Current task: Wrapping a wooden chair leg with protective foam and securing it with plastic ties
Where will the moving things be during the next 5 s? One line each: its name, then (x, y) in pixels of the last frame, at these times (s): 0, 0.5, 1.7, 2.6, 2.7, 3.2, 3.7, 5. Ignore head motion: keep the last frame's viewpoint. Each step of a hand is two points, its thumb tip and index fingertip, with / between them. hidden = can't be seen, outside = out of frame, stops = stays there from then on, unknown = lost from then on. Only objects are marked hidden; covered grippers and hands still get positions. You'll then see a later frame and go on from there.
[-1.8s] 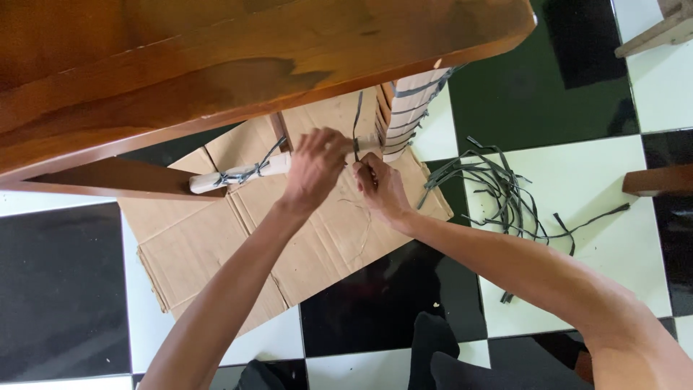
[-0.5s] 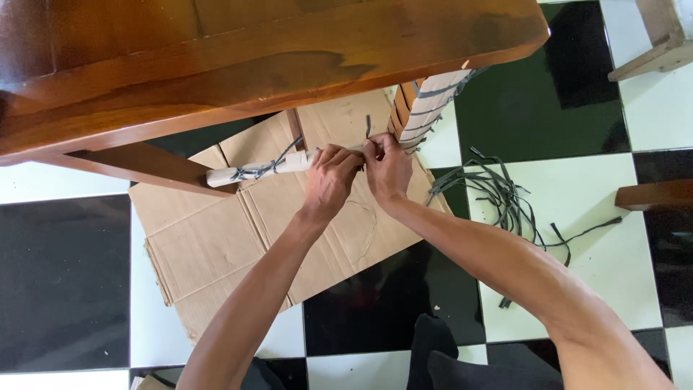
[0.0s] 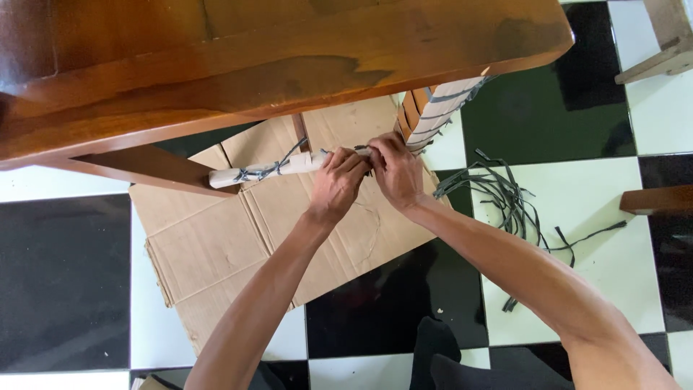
dark plastic tie: (363, 149) (363, 152) (368, 154) (371, 152) (372, 154) (373, 151) (373, 148) (383, 159)
left hand: (368, 166)/(367, 172) (366, 169)/(370, 170) (358, 159)/(357, 163) (369, 151)/(364, 149) (366, 148)/(364, 147) (366, 147)/(366, 147) (366, 146)/(363, 143) (203, 280)/(205, 288)
right hand: (370, 147)/(369, 146) (366, 152)/(364, 151) (370, 152)/(374, 156) (373, 151)/(379, 148) (373, 149)/(380, 149) (373, 147)/(381, 151) (378, 159)/(384, 163) (395, 223)/(405, 228)

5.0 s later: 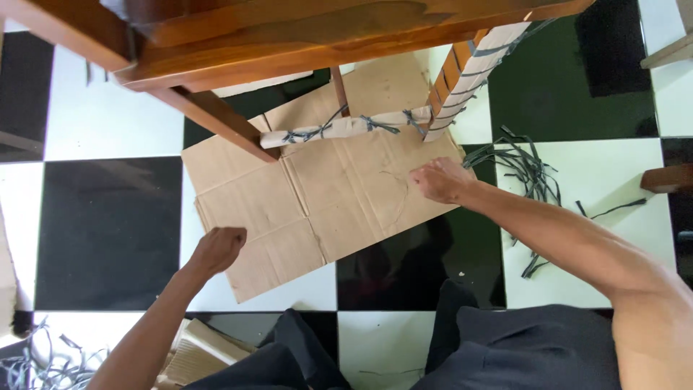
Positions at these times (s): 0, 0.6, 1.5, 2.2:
left hand: (240, 239)/(241, 248) (271, 262)/(274, 261) (276, 261)/(278, 267) (180, 180)/(174, 149)
right hand: (421, 180)/(429, 185) (431, 207)/(427, 195) (438, 224)/(435, 195) outside

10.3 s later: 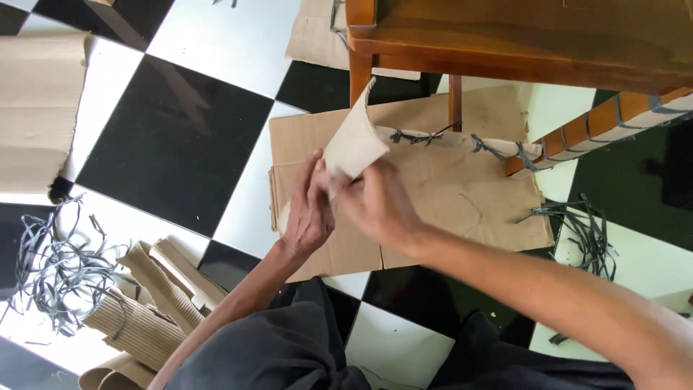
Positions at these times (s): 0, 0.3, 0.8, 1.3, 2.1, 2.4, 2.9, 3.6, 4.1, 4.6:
wooden chair: (509, 43) (509, 43) (509, 43) (509, 43) (509, 43) (497, 53) (477, 62) (455, 60) (493, 16) (493, 16)
corrugated cardboard strip: (352, 146) (334, 146) (364, 91) (362, 82) (360, 87) (354, 91) (355, 99) (361, 121) (377, 115) (352, 103)
left hand: (333, 195)/(322, 159) (343, 176)/(323, 111) (360, 118)/(349, 56) (364, 108)/(346, 60) (353, 106)/(351, 64) (349, 107)/(347, 69) (351, 108)/(347, 69) (357, 139)/(352, 86) (381, 137)/(372, 93) (375, 141)/(365, 106)
right hand: (328, 179)/(338, 175) (347, 155)/(347, 154) (360, 114)/(366, 102) (375, 97)/(382, 91) (390, 106)/(395, 77) (542, 75)/(501, 75) (562, 54)/(527, 64) (578, 46)/(502, 52) (419, 138)/(424, 127) (375, 127)/(384, 122)

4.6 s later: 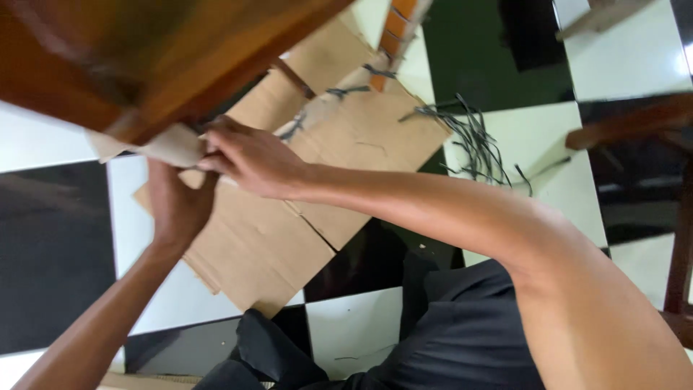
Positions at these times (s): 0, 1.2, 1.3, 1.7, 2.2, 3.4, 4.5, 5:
corrugated cardboard strip: (168, 147) (201, 154) (189, 162) (211, 156) (167, 171) (139, 167) (139, 193) (138, 207)
dark plastic tie: hidden (482, 102) (484, 103) hidden hidden hidden (145, 158) (184, 151)
left hand: (225, 168)/(189, 140) (207, 169)/(186, 152) (210, 174)/(189, 162) (226, 171)/(210, 154) (227, 171)/(187, 136) (192, 173)/(172, 139) (106, 186)/(125, 173) (140, 191)/(153, 187)
right hand: (204, 161)/(215, 150) (494, 108)/(493, 103) (501, 97)/(502, 100) (366, 104)/(370, 99) (233, 150)/(216, 128) (180, 177)/(181, 164) (162, 172)/(164, 128) (204, 145)/(213, 149)

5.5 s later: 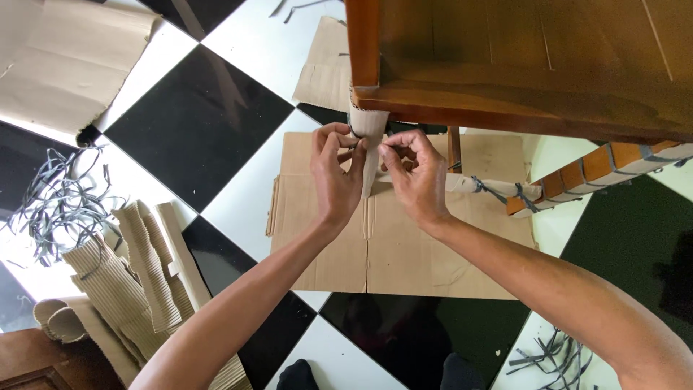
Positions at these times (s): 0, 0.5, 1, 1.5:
dark plastic tie: (361, 135) (366, 150) (362, 139) (359, 143)
left hand: (364, 139)/(356, 146) (357, 161)/(350, 165) (367, 176)/(359, 182) (375, 171)/(364, 173)
right hand: (384, 147)/(386, 144) (374, 148)/(361, 136) (371, 146)/(365, 143) (362, 157)/(356, 145)

